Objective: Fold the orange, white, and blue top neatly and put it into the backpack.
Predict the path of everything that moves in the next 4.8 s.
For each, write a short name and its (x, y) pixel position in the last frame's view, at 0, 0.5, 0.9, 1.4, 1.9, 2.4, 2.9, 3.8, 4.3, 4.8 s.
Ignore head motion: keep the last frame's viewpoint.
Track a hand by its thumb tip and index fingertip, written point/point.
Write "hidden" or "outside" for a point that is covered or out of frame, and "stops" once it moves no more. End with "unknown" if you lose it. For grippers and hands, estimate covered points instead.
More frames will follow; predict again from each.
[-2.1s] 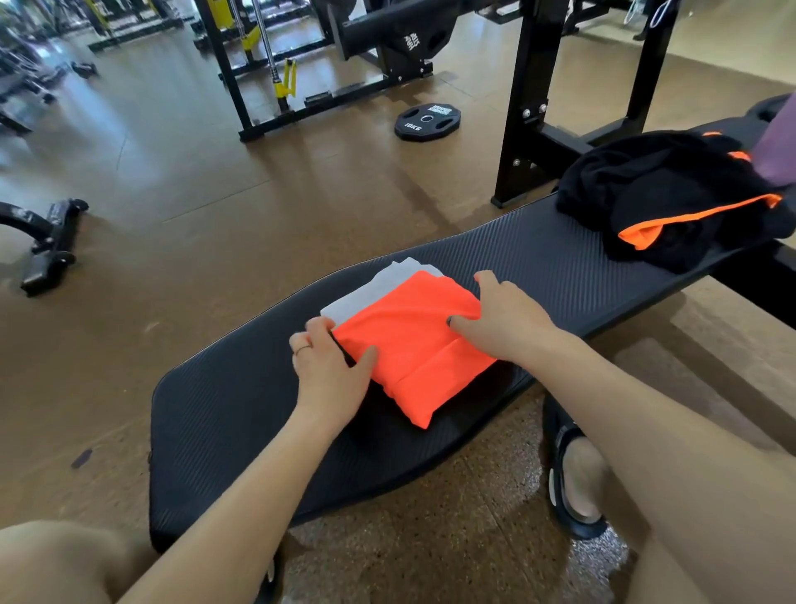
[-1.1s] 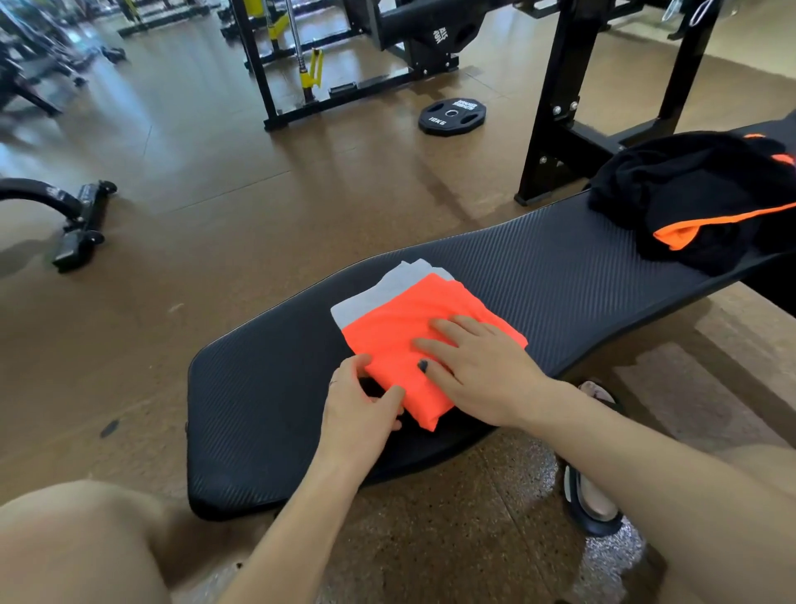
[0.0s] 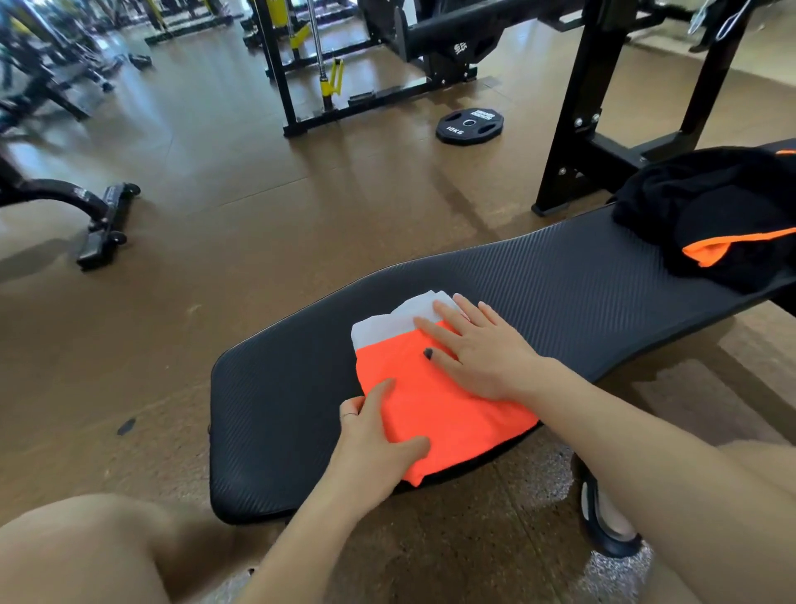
orange and white top: (433, 386) (423, 383) (419, 383) (417, 381) (395, 392) (403, 382) (406, 375) outside outside outside
left hand: (421, 435)/(393, 373) (409, 508)/(408, 398) (397, 479)/(413, 395) (389, 431)/(410, 391) (341, 395)/(366, 406) (353, 367)/(385, 318) (407, 354)/(379, 352) outside outside outside
right hand: (429, 345)/(418, 313) (448, 480)/(414, 383) (453, 472)/(426, 368) (457, 463)/(431, 363) (445, 369)/(459, 396) (439, 340)/(454, 365) (440, 318)/(451, 333) outside outside outside

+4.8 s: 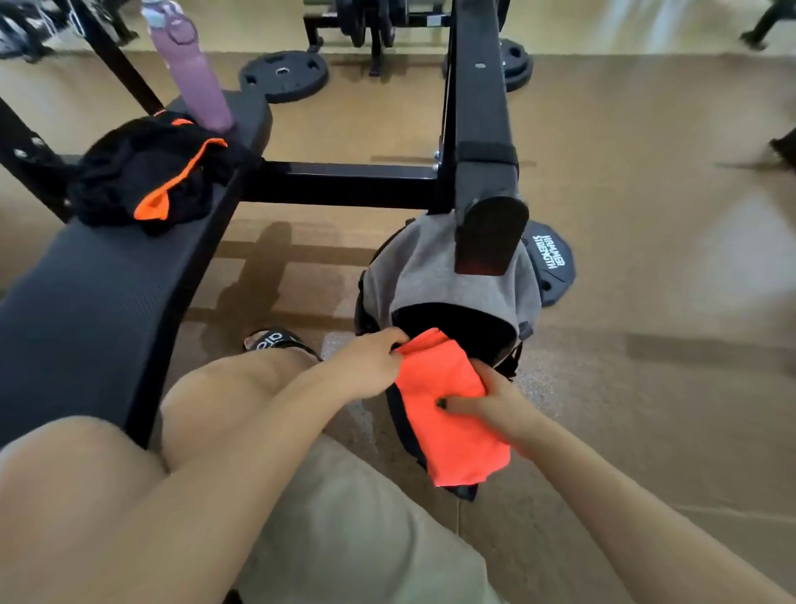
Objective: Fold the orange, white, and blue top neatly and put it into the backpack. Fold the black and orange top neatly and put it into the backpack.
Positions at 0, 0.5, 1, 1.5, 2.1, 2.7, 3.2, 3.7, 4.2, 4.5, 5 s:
orange and white top: (448, 405) (434, 426) (459, 457) (407, 382) (414, 404) (382, 373) hidden hidden hidden hidden hidden
black and orange top: (152, 171) (152, 171) (152, 171) (152, 171) (152, 171) (152, 171) (153, 171) (38, 270) (10, 362) outside outside
grey and black backpack: (450, 311) (458, 328) (447, 333) (434, 341) (450, 340) (409, 302) stops
left hand: (400, 348)/(410, 343) (399, 335)/(403, 382) (402, 354)/(387, 419) (360, 461)/(359, 456) (346, 422)/(356, 428) (124, 308)/(127, 290) (77, 322)/(46, 298) (38, 376)/(28, 356) outside outside outside
right hand: (443, 412)/(446, 373) (420, 423)/(432, 387) (450, 452)/(438, 410) (427, 380)/(402, 353) (437, 415)/(402, 374) (180, 259)/(169, 225) (133, 243)/(147, 213) (16, 372)/outside (43, 411)/(12, 355) (34, 442)/(23, 443) (42, 396)/(35, 360)

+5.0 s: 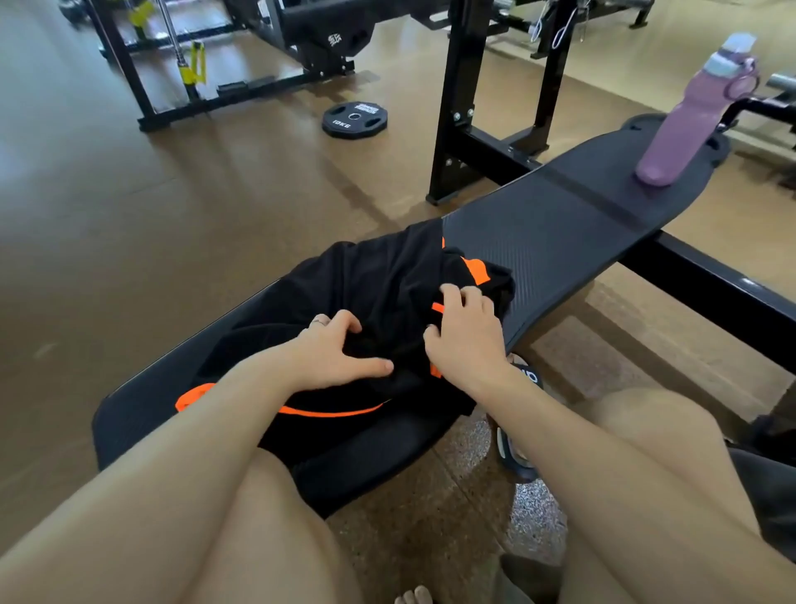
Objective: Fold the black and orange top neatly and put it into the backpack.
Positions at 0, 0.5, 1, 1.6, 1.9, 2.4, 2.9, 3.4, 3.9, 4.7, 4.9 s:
black and orange top: (367, 318) (339, 339) (328, 363) (350, 370) (362, 362) (359, 347) (350, 375) (345, 390) (339, 390) (330, 394) (326, 396)
left hand: (391, 365)/(360, 332) (209, 311)/(223, 311) (347, 286)/(341, 292) (375, 475)/(353, 478) (314, 456)/(292, 389) (229, 437)/(226, 430) (238, 498)/(233, 447) (102, 564)/(81, 592) (183, 491)/(180, 435) (91, 466)/(91, 459) (85, 471)/(89, 499)
right hand: (436, 328)/(444, 296) (425, 359)/(411, 318) (461, 368)/(412, 347) (434, 333)/(425, 302) (435, 351)/(430, 312) (358, 398)/(345, 354) (399, 416)/(356, 373) (409, 379)/(395, 351) (369, 382)/(372, 348) (328, 424)/(312, 376) (333, 421)/(319, 372)

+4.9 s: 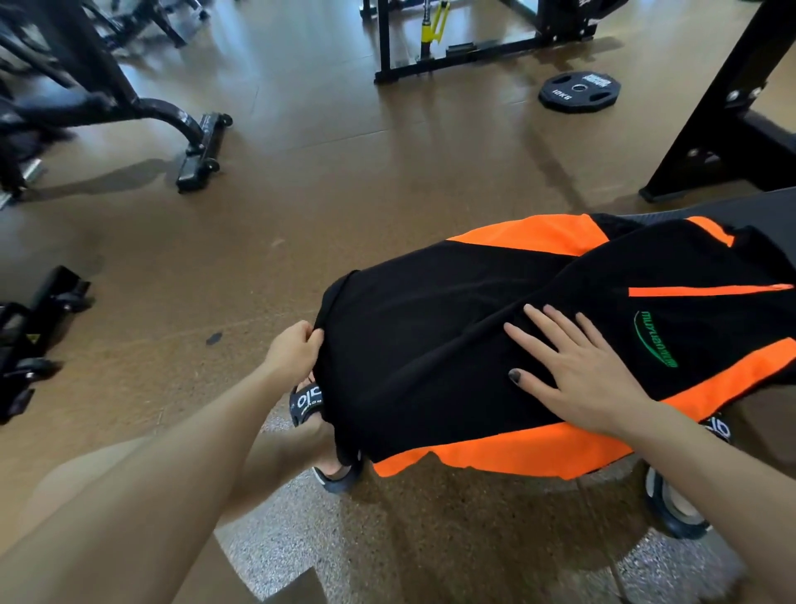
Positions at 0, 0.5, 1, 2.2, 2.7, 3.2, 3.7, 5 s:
black and orange top: (520, 341) (527, 349) (526, 341) (556, 318) (556, 311) (547, 338) (547, 344) (549, 345)
left hand: (317, 327)/(315, 347) (292, 352)/(283, 338) (496, 349)/(484, 306) (570, 190)/(540, 182) (691, 342)/(704, 279) (691, 446)/(714, 369) (662, 439)/(700, 371) (657, 451)/(699, 372)
right hand: (518, 366)/(510, 320) (540, 388)/(525, 336) (618, 340)/(619, 309) (693, 297)/(712, 255) (782, 303)/outside (759, 414)/(774, 395) (741, 443)/(747, 437) (767, 470)/(768, 453)

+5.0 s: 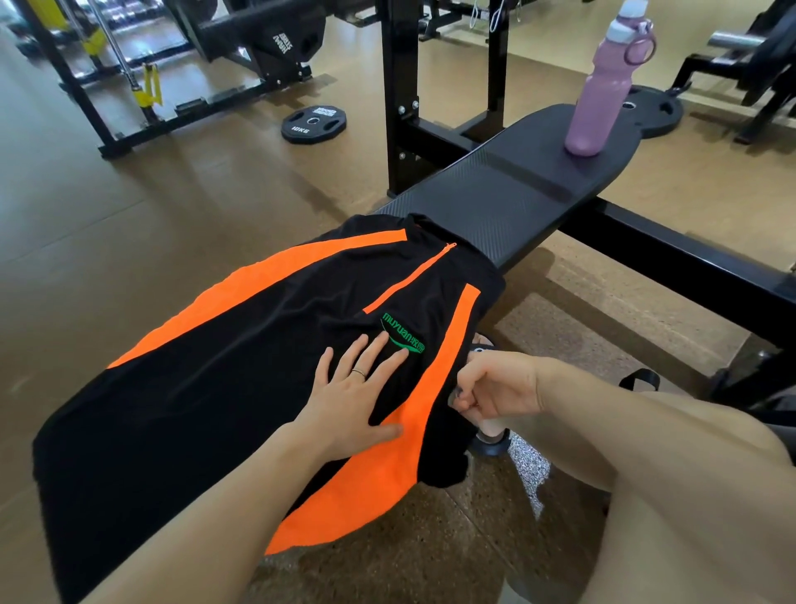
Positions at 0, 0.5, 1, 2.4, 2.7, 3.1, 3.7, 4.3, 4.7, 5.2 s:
black and orange top: (276, 384) (276, 381) (277, 383) (277, 377) (278, 366) (282, 361) (282, 366) (272, 378) (274, 379) (277, 372)
left hand: (404, 422)/(404, 343) (393, 433)/(403, 343) (405, 443)/(402, 340) (487, 390)/(464, 320) (461, 356)/(438, 289) (474, 371)/(457, 313) (495, 345)/(464, 344) (484, 334)/(442, 324) (424, 368)/(424, 356) (344, 423)/(347, 406)
right hand: (458, 398)/(452, 386) (441, 400)/(434, 398) (492, 450)/(483, 423) (481, 274)/(484, 277) (495, 255)/(490, 253) (469, 319)/(464, 318) (460, 330)/(467, 326) (452, 306)/(445, 324) (474, 291)/(467, 297) (467, 301)/(477, 304)

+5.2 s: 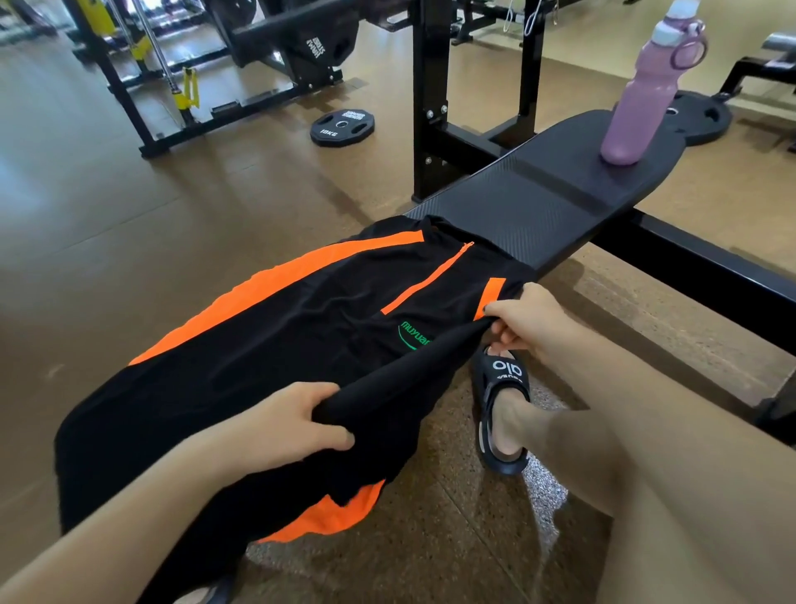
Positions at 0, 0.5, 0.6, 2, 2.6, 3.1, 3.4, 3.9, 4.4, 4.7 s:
black and orange top: (289, 380) (291, 385) (292, 384) (326, 331) (301, 338) (305, 361) (300, 374) (296, 384) stops
left hand: (353, 438)/(357, 420) (313, 377)/(302, 359) (315, 370)/(294, 348) (351, 230)/(354, 221) (265, 226)/(265, 218) (267, 333)/(286, 309) (274, 351)/(275, 345) (280, 362)/(283, 342) (285, 374)/(297, 331) (286, 380)/(290, 324)
right hand: (488, 315)/(498, 319) (464, 275)/(500, 238) (439, 277)/(460, 243) (392, 214)/(386, 216) (397, 216)/(397, 218) (404, 241)/(397, 211) (416, 262)/(418, 218) (330, 339)/(308, 304) (361, 288)/(349, 281) (404, 261)/(399, 255)

